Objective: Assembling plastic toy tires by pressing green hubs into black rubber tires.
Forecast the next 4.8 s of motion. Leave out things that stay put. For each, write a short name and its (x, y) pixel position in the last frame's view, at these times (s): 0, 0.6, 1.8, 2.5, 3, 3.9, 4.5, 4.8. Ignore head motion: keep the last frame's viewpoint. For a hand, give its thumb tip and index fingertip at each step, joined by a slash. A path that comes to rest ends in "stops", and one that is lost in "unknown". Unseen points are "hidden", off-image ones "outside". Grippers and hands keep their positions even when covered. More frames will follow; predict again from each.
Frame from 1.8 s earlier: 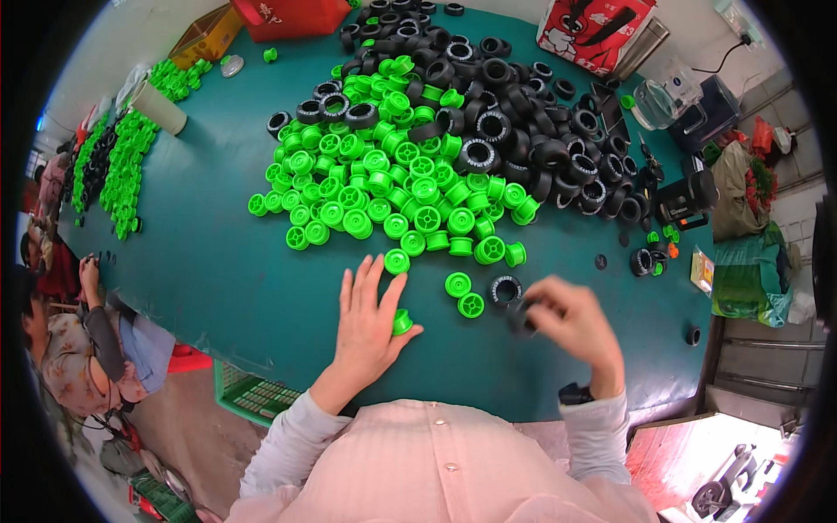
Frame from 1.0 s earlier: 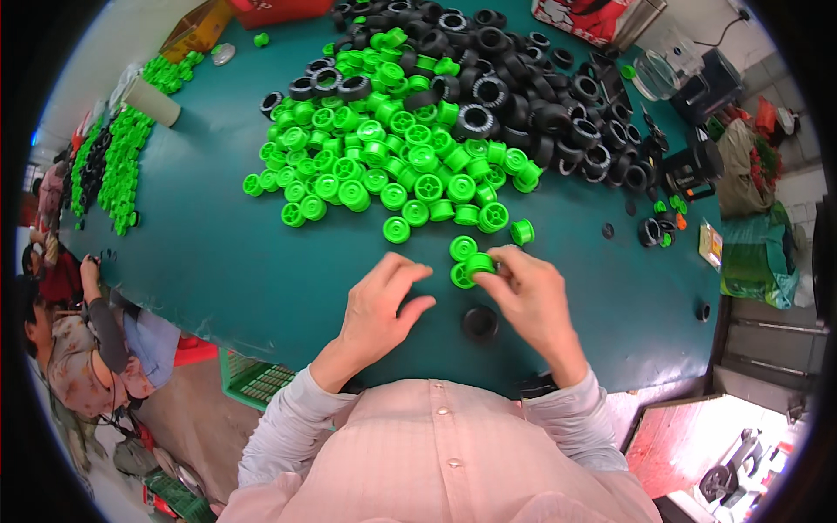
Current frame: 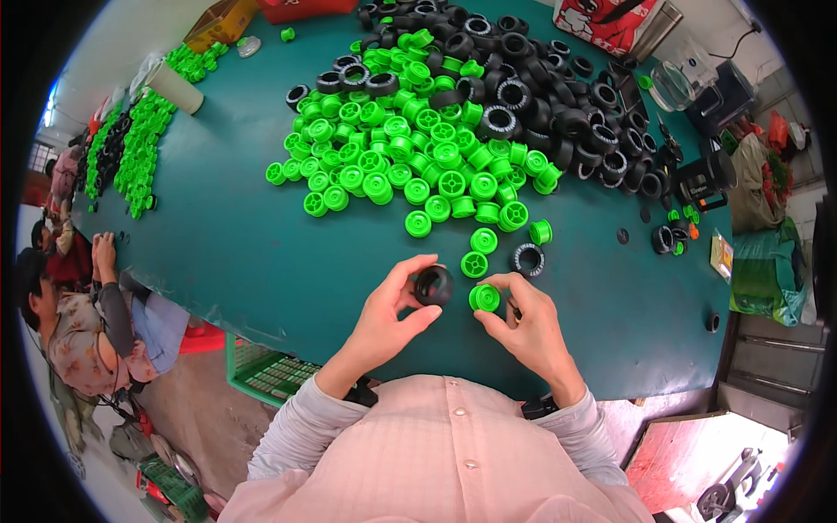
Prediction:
black rubber tire: (433, 285) (413, 264) (434, 264) (440, 257) (454, 248) (462, 257) (463, 253) (456, 239)
green plastic hub: (484, 298) (486, 257) (452, 272) (452, 262) (471, 258) (481, 261) (470, 258) (461, 257)
small yellow-handled awl: (513, 309) (517, 286) (496, 289) hidden hidden hidden hidden hidden
left hand: (443, 310)/(436, 257) (388, 257)/(435, 241) (441, 282)/(441, 237) (443, 268)/(450, 240) (465, 254)/(471, 229) (474, 261)/(485, 246) (482, 263)/(487, 241) (473, 249)/(488, 228)
right hand: (484, 314)/(492, 288) (478, 281)/(488, 251) (454, 274)/(466, 258) (446, 282)/(465, 249) (471, 267)/(479, 245) (476, 274)/(473, 242) (470, 275)/(484, 237) (480, 261)/(485, 230)

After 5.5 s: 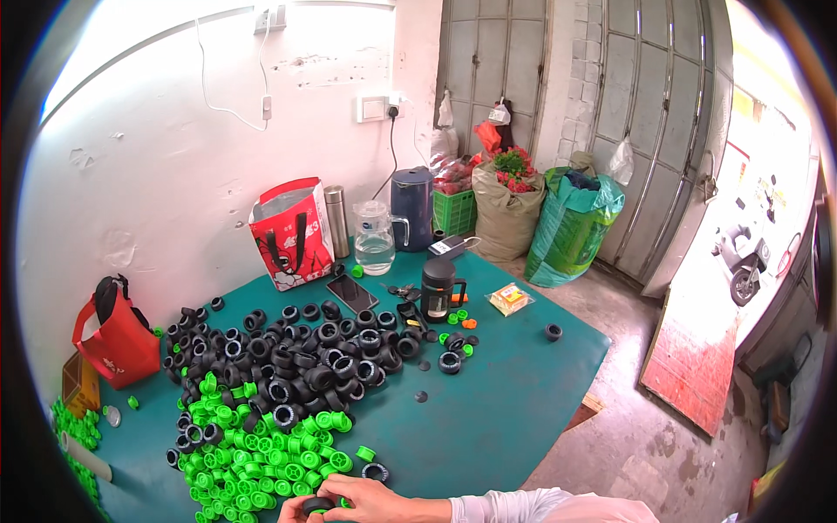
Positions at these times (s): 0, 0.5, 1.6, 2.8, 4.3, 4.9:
green plastic hub: (318, 514) (306, 499) (330, 505) hidden (325, 503) (321, 505)
left hand: (319, 511)/(314, 497) (303, 506)/(302, 489) (337, 505)/(329, 493) (307, 500)/(312, 494) stops
right hand: (325, 517)/(325, 500) (319, 506)/(319, 491) (325, 493)/(333, 487) (315, 501)/(324, 491) (319, 494)/(324, 486) (321, 502)/(325, 491)

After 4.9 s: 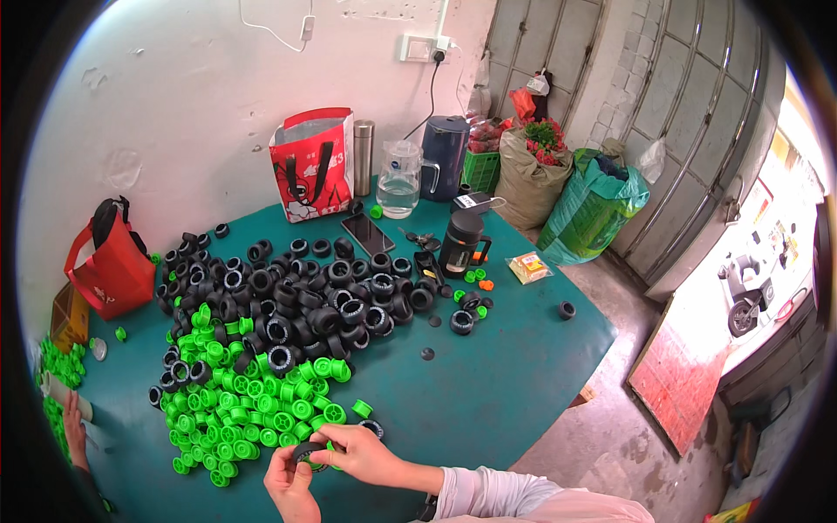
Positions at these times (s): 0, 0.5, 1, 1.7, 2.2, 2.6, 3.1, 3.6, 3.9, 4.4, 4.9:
black rubber tire: (309, 455) (310, 454) (322, 452) (320, 457) (323, 451) (327, 453) stops
green plastic hub: (313, 462) (319, 459) (325, 455) (322, 463) (324, 453) (328, 454) (328, 456) (329, 460) (329, 458) (329, 459) (322, 450)
small yellow-handled awl: hidden hidden (359, 443) (368, 455) (375, 464) (377, 461) (365, 447) (367, 451) (368, 448) (362, 444) hidden
left hand: (303, 460)/(303, 444) (305, 451)/(310, 444) (311, 457)/(312, 443) (311, 458)/(311, 447) (309, 453)/(314, 441) (316, 458)/(320, 448) (319, 459)/(316, 446) (323, 459)/(320, 444) (319, 457)/(319, 444) (317, 456)/(317, 444) (311, 459)/(325, 446)
right hand: (314, 458)/(318, 446) (317, 443)/(320, 443) (330, 453)/(329, 442) (326, 462)/(329, 447) (331, 445)/(331, 439) (336, 445)/(335, 438) (337, 457)/(335, 445) (339, 459)/(332, 441) (339, 461)/(334, 442) (332, 455)/(335, 446) (334, 465)/(328, 443)

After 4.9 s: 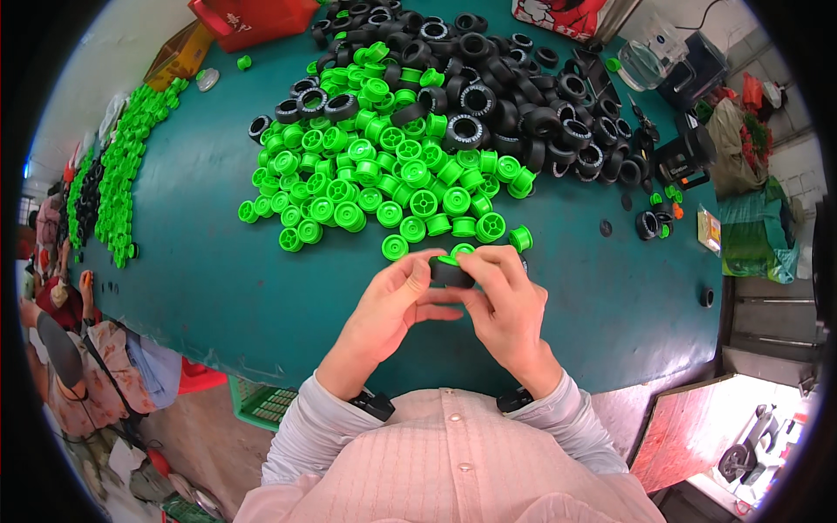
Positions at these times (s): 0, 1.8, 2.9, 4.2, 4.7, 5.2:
black rubber tire: (451, 273) (418, 262) (423, 262) stops
green plastic hub: (449, 261) (421, 272) (426, 269) (437, 266) (432, 266) (431, 270)
left hand: (431, 266)/(450, 257) (436, 273)/(433, 240) (438, 269)/(435, 234) (446, 272)/(443, 240) (440, 267)/(432, 237) (441, 278)/(441, 246)
right hand: (451, 287)/(467, 258) (446, 274)/(451, 287) (448, 277)/(446, 247) (448, 277)/(453, 237) (450, 269)/(453, 245) (448, 281)/(449, 248)

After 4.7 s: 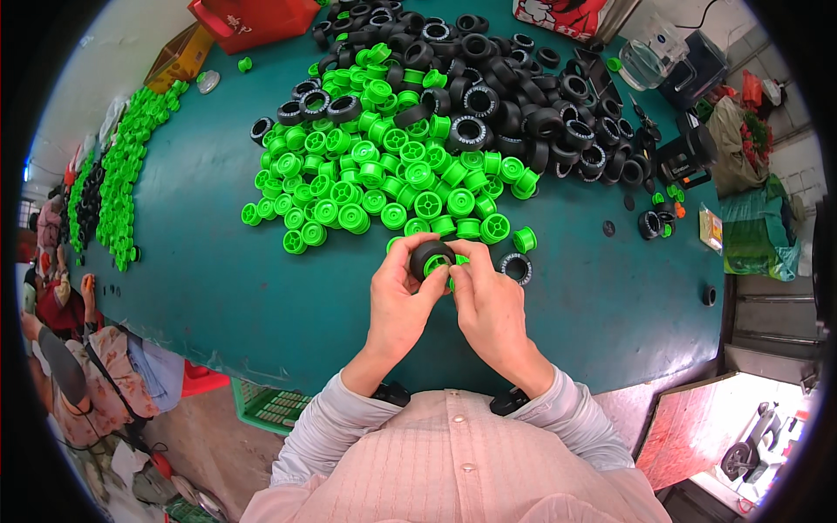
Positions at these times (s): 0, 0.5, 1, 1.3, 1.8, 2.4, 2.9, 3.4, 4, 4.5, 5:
small yellow-handled awl: hidden hidden hidden hidden hidden hidden hidden (455, 265) (476, 279) (493, 291) (485, 271)

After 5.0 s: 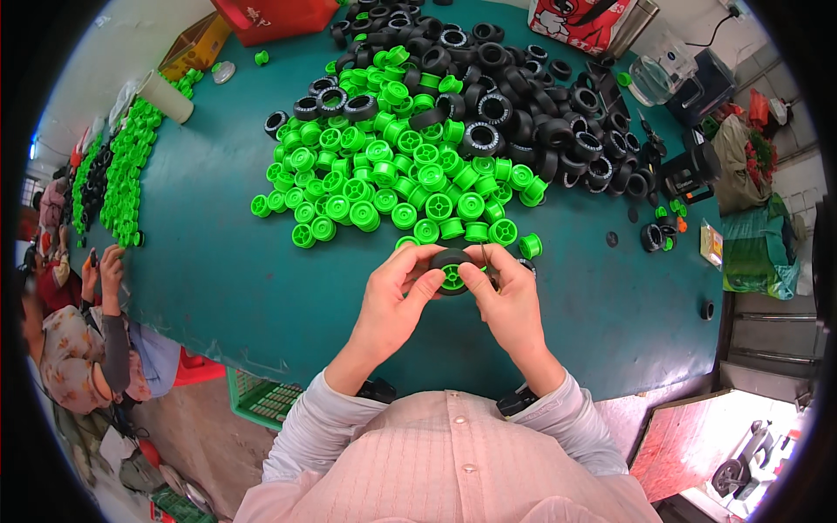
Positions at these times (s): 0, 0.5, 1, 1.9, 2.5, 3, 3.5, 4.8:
black rubber tire: (451, 271) (450, 263) (448, 266) (456, 274) (454, 269) (450, 274) (454, 274) (275, 301)
green plastic hub: (451, 276) (450, 265) (447, 274) (456, 275) (455, 269) (449, 265) (456, 275) (275, 302)
small yellow-handled awl: (492, 273) (497, 311) (493, 284) (500, 281) (500, 316) (505, 298) (502, 322) hidden
left hand: (443, 269)/(446, 252) (436, 263)/(445, 247) (439, 260)/(442, 246) (444, 266)/(448, 258) (423, 258)/(446, 258) (449, 290)/(443, 239) (464, 307)/(448, 234) (297, 274)/(286, 259)
right hand: (461, 268)/(467, 261) (469, 258)/(461, 255) (459, 275)/(467, 260) (468, 271)/(467, 258) (476, 268)/(467, 258) (469, 294)/(467, 258) (473, 276)/(470, 263) (527, 277)/(540, 275)

